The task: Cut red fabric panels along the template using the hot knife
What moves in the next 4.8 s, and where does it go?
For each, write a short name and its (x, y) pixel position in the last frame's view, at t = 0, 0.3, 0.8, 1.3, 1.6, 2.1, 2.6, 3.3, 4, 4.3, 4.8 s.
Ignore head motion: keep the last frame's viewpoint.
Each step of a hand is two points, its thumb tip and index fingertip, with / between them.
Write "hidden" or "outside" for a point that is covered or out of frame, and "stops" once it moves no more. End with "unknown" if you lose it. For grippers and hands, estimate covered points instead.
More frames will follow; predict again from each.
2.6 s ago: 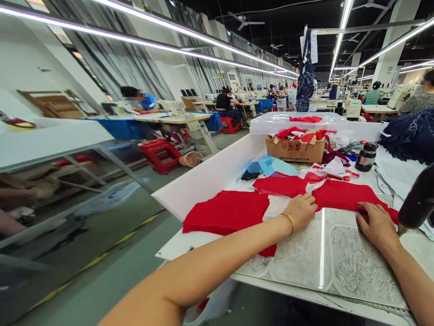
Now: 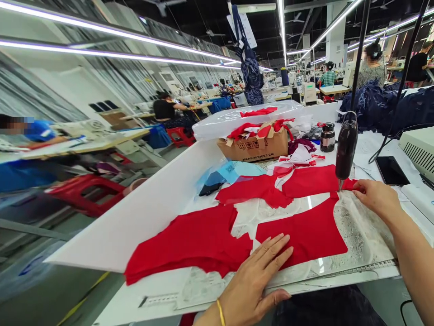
black hot knife: (347, 149) (347, 149) (347, 149) (347, 149) (347, 149) (347, 149) (347, 149) (347, 149) (347, 149) (347, 149) (354, 165)
sheer red fabric panel: (252, 191) (252, 191) (252, 191) (252, 191) (252, 191) (252, 191) (252, 190) (288, 282) (312, 238) (307, 231) (307, 231)
left hand: (289, 296)/(294, 249) (282, 298)/(286, 252) (280, 290)/(284, 250) (281, 280)/(286, 244) (274, 249)/(282, 235) (259, 206)/(267, 200) (268, 200)/(267, 191) (249, 276)/(264, 266) (284, 227)/(277, 232) (291, 229)/(290, 218) (363, 269)/(352, 228)
right hand: (354, 190)/(352, 192) (352, 206)/(342, 207) (357, 214)/(340, 207) (377, 202)/(370, 194) (345, 206)/(345, 201) (285, 200)/(281, 200) (278, 194)/(278, 197) unknown

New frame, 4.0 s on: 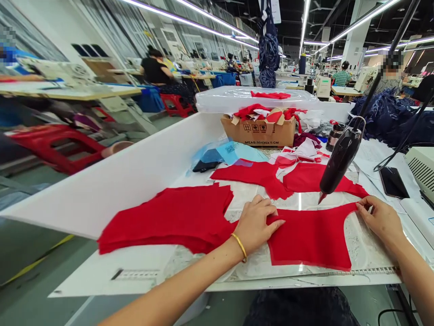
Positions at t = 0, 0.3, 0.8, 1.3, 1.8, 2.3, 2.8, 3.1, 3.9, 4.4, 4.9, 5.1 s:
black hot knife: (340, 162) (340, 162) (372, 171) (397, 165) (398, 167) (396, 165) (414, 180) (418, 214) (402, 225) (391, 234) (326, 220) (316, 221)
sheer red fabric panel: (311, 235) (302, 231) stops
left hand: (281, 220)/(273, 223) (289, 223)/(289, 212) (357, 274)/(349, 232) (371, 251)/(360, 215) (370, 250)/(359, 215) (370, 250)/(359, 216) (353, 282)/(346, 236) (348, 320)/(342, 255) (347, 310)/(341, 250) (266, 249)/(298, 234) (264, 253)/(291, 240) (264, 251)/(288, 238)
right hand: (358, 205)/(358, 208) (363, 195)/(363, 195) (348, 182)/(355, 173) (372, 165)/(384, 159) (371, 167)/(385, 165) (369, 167)/(382, 169) (378, 180)/(387, 175) (374, 214)/(383, 202) unknown

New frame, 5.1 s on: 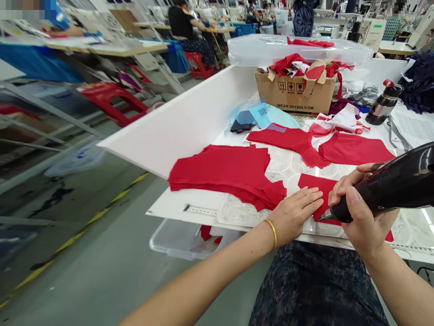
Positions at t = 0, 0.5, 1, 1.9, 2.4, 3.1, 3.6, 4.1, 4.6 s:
black hot knife: (387, 187) (394, 199) (413, 206) outside outside (352, 126) (343, 121) (343, 131) (352, 141)
left hand: (302, 210)/(324, 202) (299, 209)/(320, 198) (297, 208)/(318, 196) (295, 204)/(317, 194) (293, 206)/(317, 196) (300, 219)/(316, 206) (300, 221)/(318, 205) (303, 221)/(318, 206) (305, 226)/(316, 217)
right hand: (345, 186)/(355, 172) (364, 190)/(379, 177) (390, 193)/(407, 180) (422, 198)/outside outside (317, 131)/(331, 134) (309, 128)/(322, 129) (306, 140)/(319, 132) (313, 147)/(322, 143)

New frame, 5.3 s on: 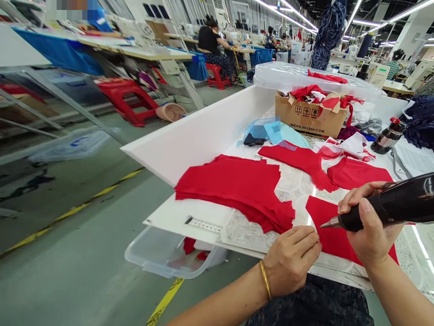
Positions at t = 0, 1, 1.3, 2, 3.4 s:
black hot knife: (390, 205) (403, 175) (419, 177) outside outside
left hand: (313, 251)/(324, 248) (348, 249)/(346, 234) (361, 252)/(357, 234) (364, 255)/(366, 238) (391, 301)/(387, 259)
right hand: (357, 194)/(369, 186) (370, 169)/(379, 168) (381, 171)/(388, 168) (403, 178)/(413, 175) outside

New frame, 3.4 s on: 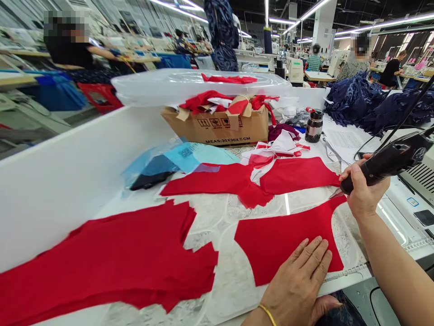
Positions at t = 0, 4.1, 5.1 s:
sheer red fabric panel: (288, 238) (133, 220) (81, 284)
left hand: (339, 300)/(331, 254) outside (23, 296)/(83, 254)
right hand: (349, 163)/(361, 159) (125, 255)/(159, 239) (279, 248)/(279, 247)

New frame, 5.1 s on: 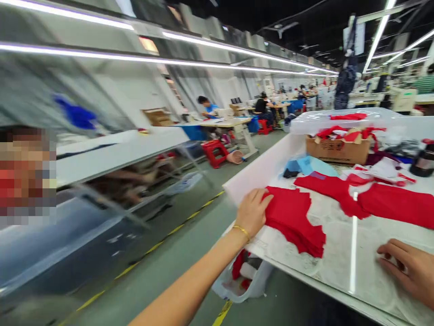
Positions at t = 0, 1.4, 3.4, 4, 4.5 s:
red fabric panel: (397, 204) (411, 252) (417, 266) (416, 265) (412, 265)
left hand: (263, 206)/(275, 199) (345, 267)/(353, 271) (355, 277)/(359, 267) (377, 275)/(376, 255) (366, 277)/(365, 271)
right hand: (379, 259)/(375, 260) outside outside (379, 231)/(372, 236) (350, 208)/(346, 211)

